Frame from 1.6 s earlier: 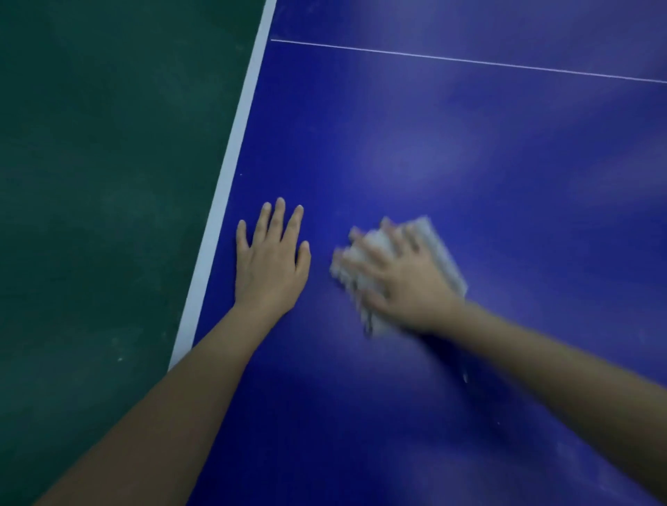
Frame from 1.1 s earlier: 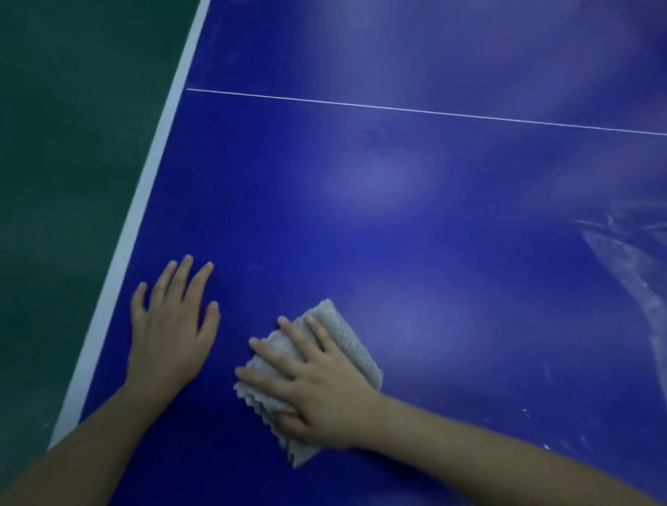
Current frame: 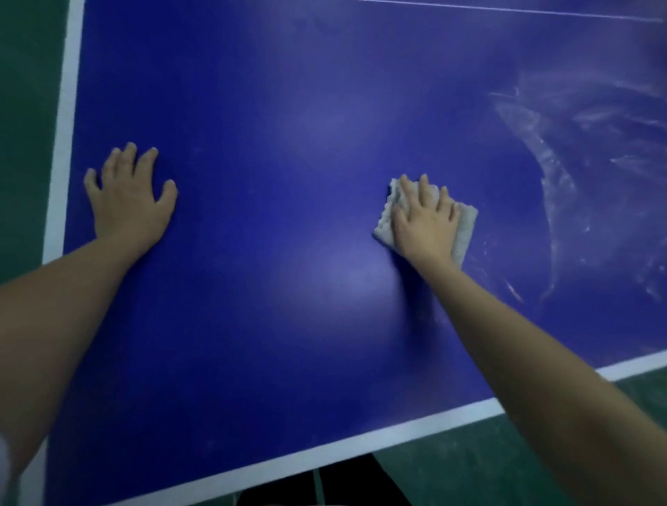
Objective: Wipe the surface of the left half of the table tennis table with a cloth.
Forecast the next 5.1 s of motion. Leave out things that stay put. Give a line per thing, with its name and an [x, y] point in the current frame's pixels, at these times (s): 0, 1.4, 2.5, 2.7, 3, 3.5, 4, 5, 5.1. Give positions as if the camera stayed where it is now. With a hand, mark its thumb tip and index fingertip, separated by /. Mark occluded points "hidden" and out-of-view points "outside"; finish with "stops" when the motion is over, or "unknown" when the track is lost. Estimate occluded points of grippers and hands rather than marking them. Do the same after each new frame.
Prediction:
light gray cleaning cloth: [425, 223] [536, 171] [535, 225] [552, 265] [566, 141] [548, 352] outside [602, 227] [602, 164]
left hand: [167, 179]/[146, 149] [405, 151]/[382, 124] [396, 157]/[376, 130] [399, 153]/[378, 126] [402, 150]/[381, 124] [403, 150]/[381, 125] [406, 151]/[382, 127] [512, 138]/[494, 113] [515, 139]/[498, 113]
right hand: [398, 203]/[403, 178] [505, 169]/[492, 146] [507, 219]/[483, 196] [512, 235]/[490, 217] [541, 129]/[537, 110] [518, 373]/[494, 335] [645, 304]/[658, 278] [587, 240]/[558, 219] [579, 169]/[564, 145]

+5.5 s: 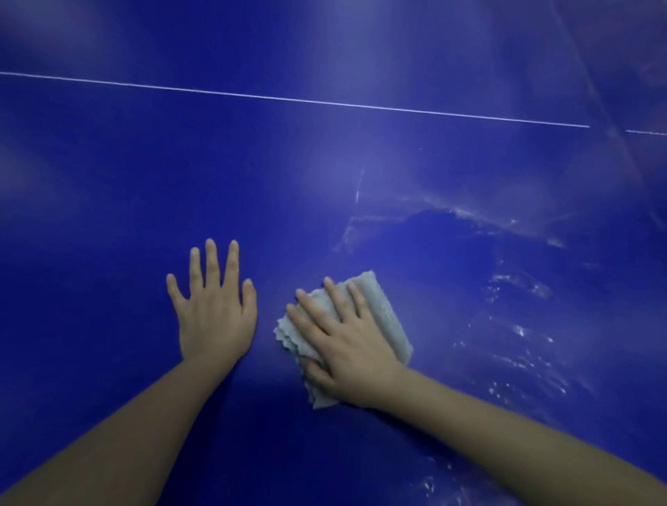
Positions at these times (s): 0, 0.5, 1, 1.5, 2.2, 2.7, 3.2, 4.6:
light gray cleaning cloth: [344, 337] [472, 163] [455, 281] outside outside outside outside [493, 220]
left hand: [244, 283]/[226, 244] [246, 281]/[227, 244] [243, 281]/[227, 244] [245, 277]/[229, 241] [249, 280]/[230, 243] [252, 279]/[234, 243] [252, 280]/[234, 243] [377, 261]/[379, 229]
right hand: [306, 357]/[299, 312] [441, 149]/[450, 130] [417, 280]/[407, 242] outside/[254, 480] outside outside outside/[499, 491] [463, 222]/[448, 192]

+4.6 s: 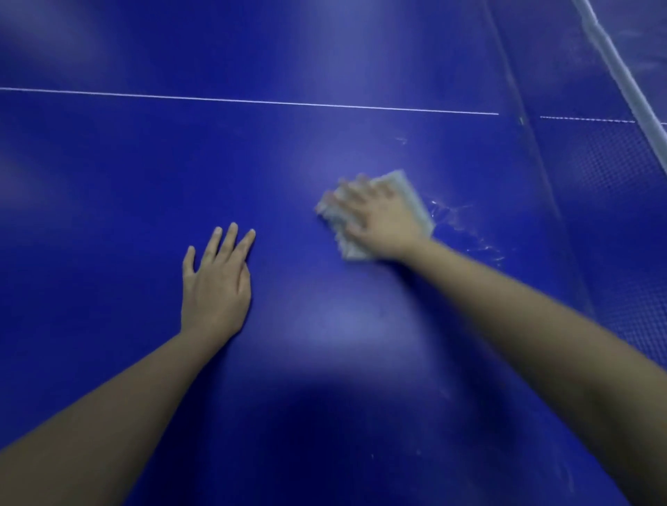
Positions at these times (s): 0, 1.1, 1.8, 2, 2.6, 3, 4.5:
light gray cleaning cloth: [376, 216] [494, 265] [461, 154] [479, 135] [510, 268] [485, 280] [487, 157]
right hand: [344, 219]/[330, 188] [454, 254]/[455, 222] [431, 148]/[425, 125] [450, 125]/[451, 105] [477, 247]/[491, 216] [457, 254]/[462, 227] [461, 140]/[475, 121]

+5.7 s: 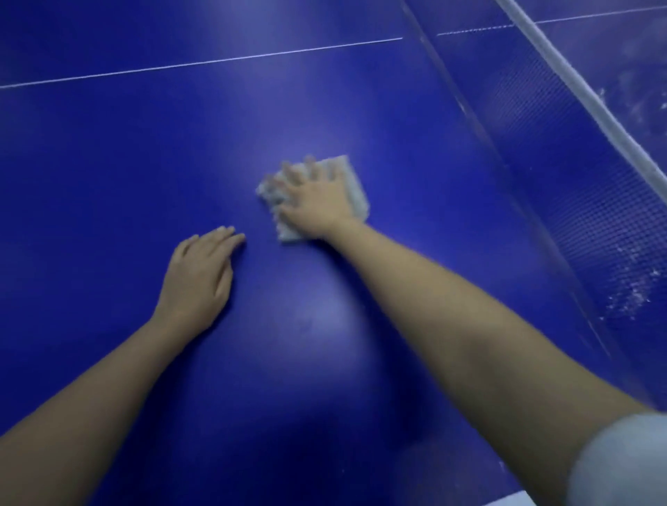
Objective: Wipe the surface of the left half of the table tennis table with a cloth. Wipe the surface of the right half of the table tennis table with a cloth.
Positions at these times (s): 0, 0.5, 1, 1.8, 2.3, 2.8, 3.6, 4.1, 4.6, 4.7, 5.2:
light gray cleaning cloth: [315, 198] [485, 317] [328, 496] [382, 474] [413, 283] [326, 366] outside outside outside outside [499, 500]
left hand: [222, 261]/[235, 239] [201, 382]/[211, 341] [197, 388]/[209, 343] [196, 387]/[206, 347] [191, 434]/[192, 389] outside outside outside outside outside outside
right hand: [281, 209]/[273, 181] [444, 312]/[438, 272] outside/[276, 465] [349, 501]/[324, 434] [372, 281]/[372, 241] [284, 387]/[266, 347] [416, 505]/[411, 446] outside outside outside outside/[466, 482]

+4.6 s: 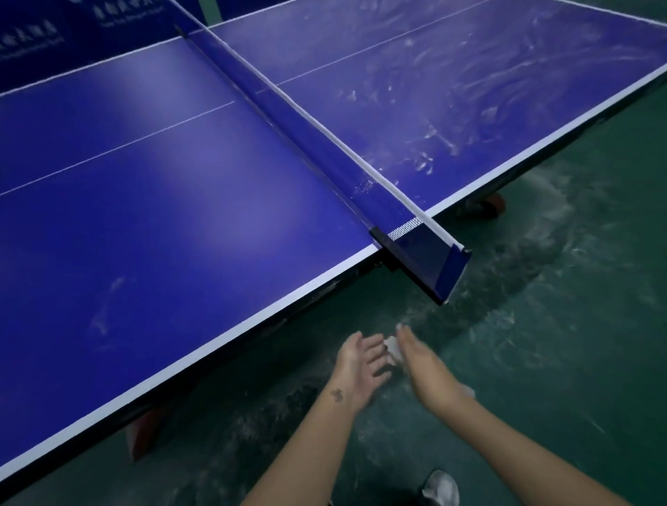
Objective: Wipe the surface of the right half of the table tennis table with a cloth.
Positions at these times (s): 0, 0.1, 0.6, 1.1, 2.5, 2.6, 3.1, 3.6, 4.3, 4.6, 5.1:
light gray cleaning cloth: [411, 361] [401, 342] [263, 266] [192, 260] [435, 334] [481, 349] [583, 308] [537, 194] [395, 207] [337, 142] [362, 178]
left hand: [357, 336]/[383, 342] [369, 346]/[390, 355] [213, 319]/[223, 319] [61, 356]/[67, 352] [375, 308]/[374, 316] [428, 321]/[424, 328] [554, 291]/[549, 287] [482, 198]/[464, 187] [413, 196]/[388, 210] [410, 189]/[385, 203] [388, 172]/[370, 185]
right hand: [394, 344]/[387, 317] [373, 340]/[368, 312] [271, 295]/[242, 261] [155, 273]/[172, 242] [438, 343]/[430, 310] [479, 360]/[478, 324] [575, 320]/[586, 277] [536, 205]/[529, 174] [407, 228]/[375, 218] [332, 154]/[316, 142] [377, 194]/[347, 187]

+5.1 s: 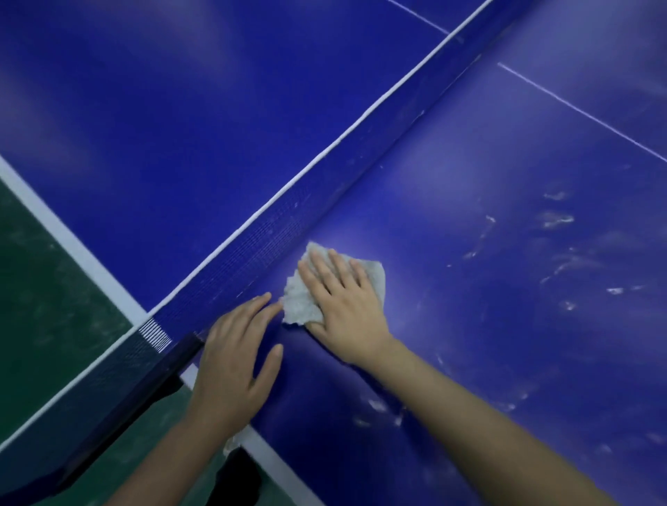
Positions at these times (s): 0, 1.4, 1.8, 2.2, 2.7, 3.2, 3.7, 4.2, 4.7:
light gray cleaning cloth: [333, 289] [505, 158] [579, 198] [478, 252] [589, 191] [517, 338] [353, 427] [360, 470] outside
left hand: [281, 337]/[279, 308] [429, 193]/[426, 173] [454, 198]/[464, 169] [457, 196]/[460, 174] [449, 196]/[459, 171] stops
right hand: [303, 323]/[305, 268] [479, 155]/[486, 129] [546, 193]/[562, 169] [463, 265]/[451, 231] [564, 184]/[568, 168] [492, 318]/[495, 298] [315, 411]/[331, 361] [335, 434]/[366, 397] outside

